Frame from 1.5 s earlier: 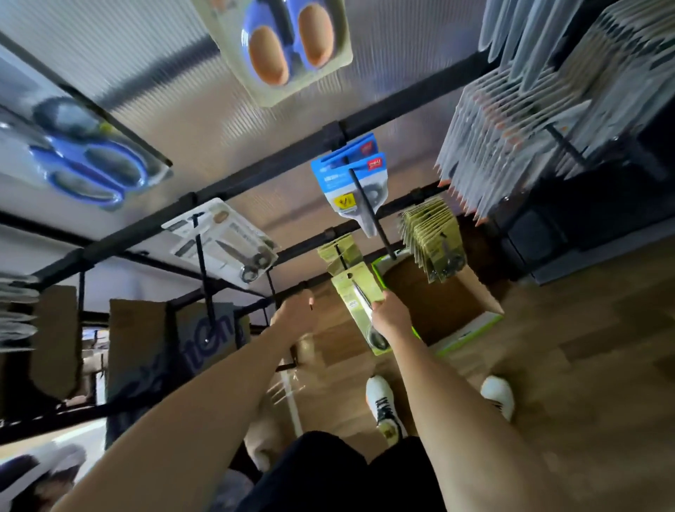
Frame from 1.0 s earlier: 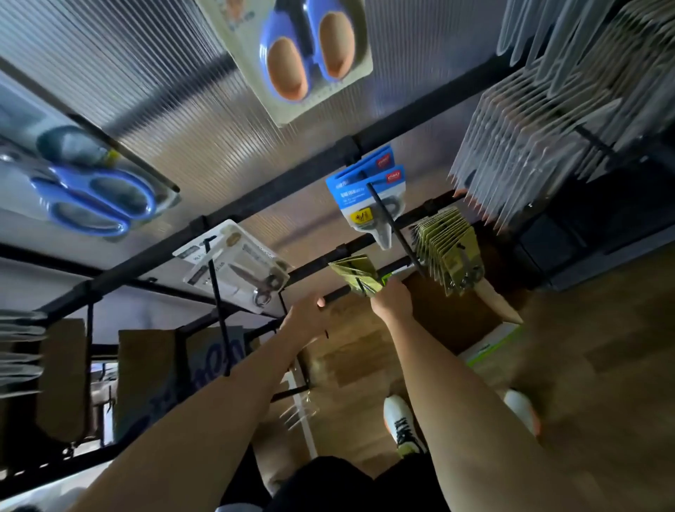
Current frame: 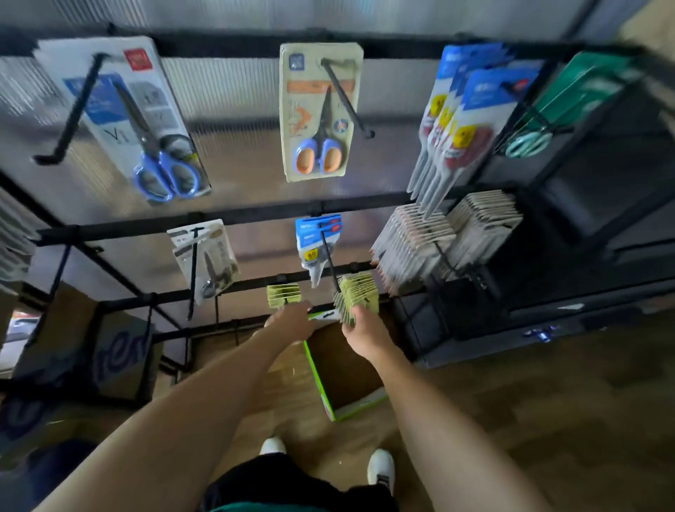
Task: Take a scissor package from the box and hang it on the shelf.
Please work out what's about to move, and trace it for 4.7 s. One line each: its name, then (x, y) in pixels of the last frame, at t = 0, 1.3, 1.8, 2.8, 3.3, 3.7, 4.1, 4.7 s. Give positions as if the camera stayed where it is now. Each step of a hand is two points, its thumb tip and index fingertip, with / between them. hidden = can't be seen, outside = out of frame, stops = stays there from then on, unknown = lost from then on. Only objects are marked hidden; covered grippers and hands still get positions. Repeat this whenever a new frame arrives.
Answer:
left hand: (317, 319)/(307, 314) (362, 295)/(341, 283) (338, 286)/(318, 263) (366, 278)/(338, 244) (366, 279)/(340, 247) (364, 275)/(342, 248) (342, 234)/(325, 216) (309, 172)/(306, 119)
right hand: (345, 323)/(351, 312) (391, 291)/(399, 257) (390, 294)/(407, 253) (416, 283)/(424, 238) (414, 284)/(420, 241) (416, 283)/(423, 243) (385, 243)/(395, 210) (342, 170)/(331, 120)

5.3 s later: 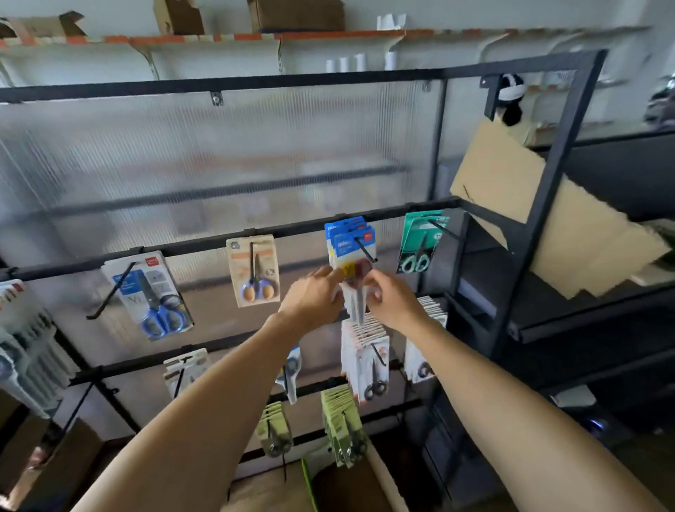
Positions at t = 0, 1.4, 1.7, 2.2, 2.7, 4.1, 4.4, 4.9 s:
left hand: (338, 291)/(341, 276) (354, 370)/(365, 354) (355, 364)/(364, 341) (366, 363)/(366, 344) (362, 371)/(360, 351) (281, 445)/(280, 445) (267, 439)/(263, 436) (192, 420)/(193, 383)
right hand: (368, 295)/(365, 289) (407, 354)/(387, 352) (402, 354)/(379, 339) (416, 346)/(416, 330) (414, 352)/(411, 343) (338, 437)/(334, 413) (332, 437)/(333, 419) (248, 441)/(253, 415)

